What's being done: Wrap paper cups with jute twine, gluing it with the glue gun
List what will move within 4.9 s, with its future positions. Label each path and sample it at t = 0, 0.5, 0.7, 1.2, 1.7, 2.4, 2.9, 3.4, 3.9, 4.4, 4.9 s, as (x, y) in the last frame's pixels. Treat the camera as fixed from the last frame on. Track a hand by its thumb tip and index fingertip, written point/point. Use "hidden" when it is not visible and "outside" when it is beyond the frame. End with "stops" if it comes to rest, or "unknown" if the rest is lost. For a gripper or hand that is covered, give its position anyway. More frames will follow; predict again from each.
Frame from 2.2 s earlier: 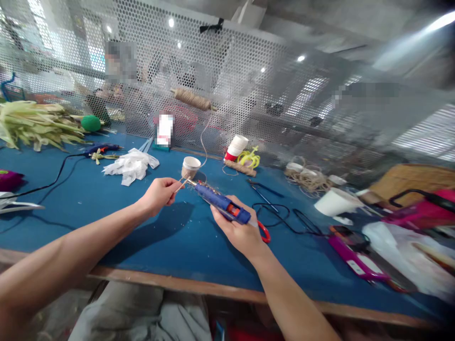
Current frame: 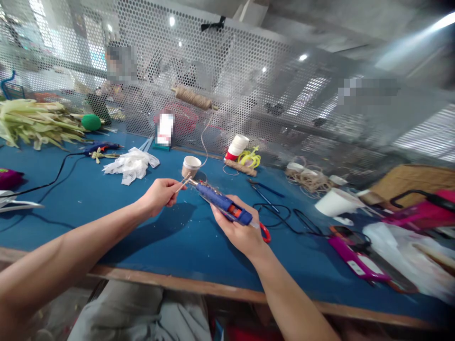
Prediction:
blue hot glue gun: (223, 204) (225, 203) (229, 201) (235, 196) (244, 181) (247, 187) stops
short piece of jute twine: (183, 185) (183, 186) (183, 185) (185, 184) (191, 168) (209, 153) (204, 144) (199, 147) stops
left hand: (182, 184)/(186, 190) (185, 184)/(187, 190) (185, 186)/(188, 192) (185, 184)/(188, 190) (183, 168)/(189, 169) (199, 152)/(201, 155) (203, 143)/(200, 141) (195, 148)/(193, 150) (194, 151)/(192, 152) (193, 151)/(190, 154) (196, 172)/(191, 156)
right hand: (215, 208)/(217, 205) (214, 208)/(216, 206) (217, 207)/(217, 204) (220, 201)/(216, 204) (231, 183)/(237, 190) (216, 158)/(214, 158) (206, 150)/(205, 151) (202, 154)/(201, 155) (202, 156)/(201, 158) stops

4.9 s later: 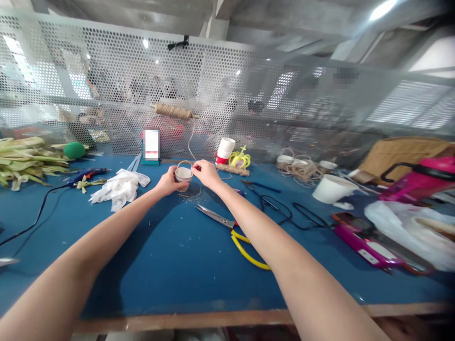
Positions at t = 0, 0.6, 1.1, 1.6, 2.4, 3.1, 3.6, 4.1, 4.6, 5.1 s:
short piece of jute twine: (185, 161) (196, 172) (225, 199) (223, 203) (227, 226) (220, 232) (222, 229) (222, 221) (217, 221) (216, 220)
twine-wrapped paper cup: (183, 178) (190, 196) (199, 235) (200, 240) (203, 243) (201, 243) (202, 246) (207, 231) stops
left hand: (187, 185)/(180, 169) (187, 212)/(189, 180) (184, 252)/(205, 213) (185, 252)/(212, 223) (191, 275)/(210, 228) (200, 256)/(211, 235) (200, 259)/(208, 228) (199, 258)/(202, 232) (203, 258)/(204, 244) (204, 255)/(198, 250)
right hand: (193, 168)/(192, 171) (213, 175)/(206, 177) (200, 203)/(201, 204) (201, 202)/(201, 205) (207, 213)/(206, 217) (206, 215)/(205, 219) (205, 219)/(203, 221) (213, 206)/(212, 212) stops

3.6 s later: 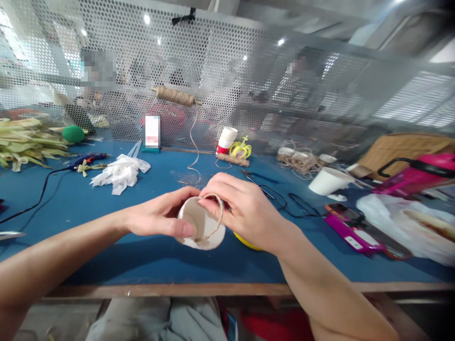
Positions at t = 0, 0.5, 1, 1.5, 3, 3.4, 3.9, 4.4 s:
short piece of jute twine: (221, 208) (221, 202) (217, 202) (215, 201) (195, 194) (188, 194) stops
twine-wrapped paper cup: (201, 224) (206, 211) (204, 212) (204, 211) (192, 202) (187, 209) stops
left hand: (199, 232)/(207, 208) (198, 235)/(202, 211) (202, 234)/(203, 223) (203, 232)/(197, 227) (189, 213)/(184, 211) stops
right hand: (205, 199)/(203, 202) (214, 187)/(212, 194) (211, 189)/(209, 196) (211, 188)/(211, 196) (199, 187)/(199, 191) (193, 193)/(192, 197) stops

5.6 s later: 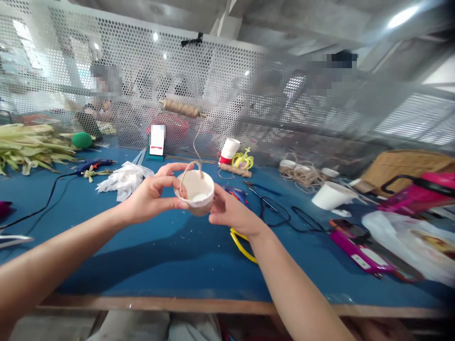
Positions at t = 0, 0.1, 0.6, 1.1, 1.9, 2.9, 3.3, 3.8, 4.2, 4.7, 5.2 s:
short piece of jute twine: (189, 166) (194, 166) (189, 198) (180, 183) (186, 166) (225, 263) (223, 259) (213, 206) (209, 208) (212, 210) (220, 223)
twine-wrapped paper cup: (197, 192) (201, 191) (199, 203) (194, 200) (183, 198) (182, 253) (176, 252) (183, 222) (185, 222) (184, 232) (188, 242)
left hand: (188, 207)/(184, 199) (191, 207)/(187, 199) (191, 218)/(192, 209) (189, 218)/(182, 213) (188, 210)/(190, 190) (183, 243)/(203, 253) (181, 238)/(196, 258) (176, 230)/(200, 209) (168, 237)/(199, 210) (168, 229)/(202, 223) (178, 227)/(207, 236)
right hand: (209, 221)/(195, 181) (200, 223)/(193, 181) (198, 221)/(201, 183) (194, 226)/(193, 187) (196, 207)/(196, 194) (199, 226)/(199, 232) (194, 227)/(198, 235) (217, 181)/(211, 168) (210, 195)/(211, 201) (198, 210)/(199, 202) (186, 221)/(192, 225)

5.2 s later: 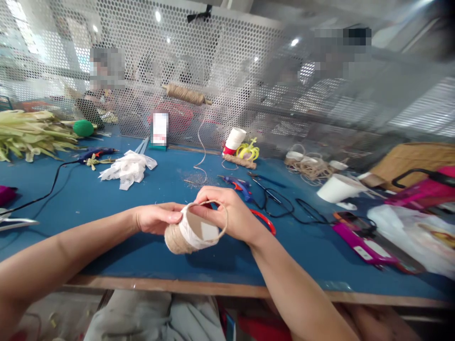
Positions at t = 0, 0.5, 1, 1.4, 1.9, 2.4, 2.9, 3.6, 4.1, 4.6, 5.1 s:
short piece of jute twine: (225, 211) (212, 204) (209, 207) (207, 205) (200, 199) (195, 195) (194, 197) (196, 198) (194, 198) (197, 199) (204, 200)
twine-wrapped paper cup: (192, 229) (202, 207) (199, 209) (199, 208) (194, 206) stops
left hand: (182, 214)/(210, 224) (198, 229)/(195, 221) (199, 226)/(193, 223) (199, 227)/(193, 222) (195, 221)/(190, 218) (192, 218)/(188, 213) (192, 218)/(186, 217) (193, 219)/(187, 218) (192, 219)/(188, 217) (194, 221)/(188, 218) (197, 226)/(193, 185)
right hand: (190, 209)/(196, 212) (204, 193)/(207, 201) (205, 194)/(207, 203) (201, 195)/(207, 202) (193, 195)/(201, 201) (191, 195)/(197, 199) (192, 193)/(197, 199) (192, 194)/(198, 200) (188, 202)/(198, 201) (195, 197)/(199, 203) (200, 197)/(198, 201)

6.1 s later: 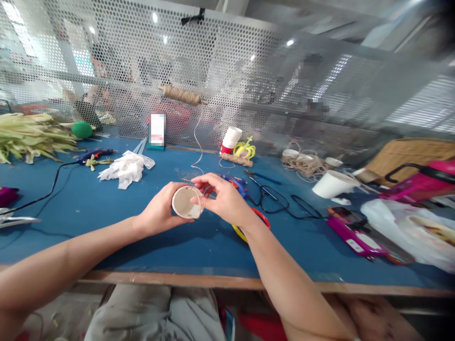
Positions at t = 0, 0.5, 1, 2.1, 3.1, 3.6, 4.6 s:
short piece of jute twine: (203, 201) (199, 201) (178, 165) (206, 198) (209, 198) (202, 183) (178, 142)
twine-wrapped paper cup: (188, 203) (184, 195) (173, 181) (192, 210) (191, 209) (186, 196) (171, 160)
left hand: (193, 220)/(190, 188) (184, 199)/(184, 179) (182, 194)/(171, 172) (194, 233)/(199, 213) (192, 233)/(194, 200) (191, 215)/(187, 188) (177, 164)/(171, 155)
right hand: (192, 198)/(193, 185) (180, 203)/(189, 215) (198, 180)/(195, 192) (190, 198)/(196, 201) (191, 197)/(195, 200) (189, 192)/(195, 193) (201, 181)/(202, 184)

